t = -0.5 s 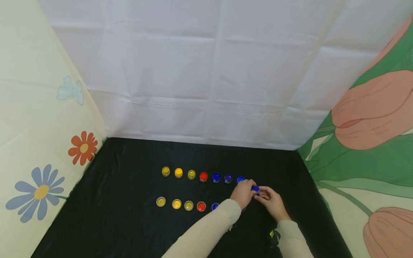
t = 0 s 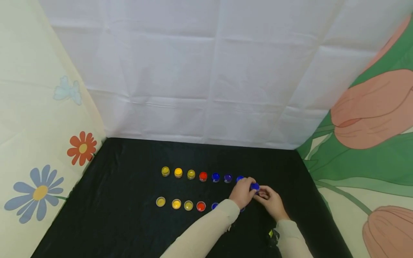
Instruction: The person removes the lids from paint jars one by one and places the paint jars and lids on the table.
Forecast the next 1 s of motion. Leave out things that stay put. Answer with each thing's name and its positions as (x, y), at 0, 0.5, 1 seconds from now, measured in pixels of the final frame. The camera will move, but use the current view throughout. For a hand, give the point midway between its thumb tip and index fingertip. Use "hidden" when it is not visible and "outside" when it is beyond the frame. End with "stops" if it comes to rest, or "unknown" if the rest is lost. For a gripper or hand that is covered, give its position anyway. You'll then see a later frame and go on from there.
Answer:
blue paint jar lid: (255, 186) (251, 196) (257, 207)
left hand: (265, 187) (263, 197) (267, 210)

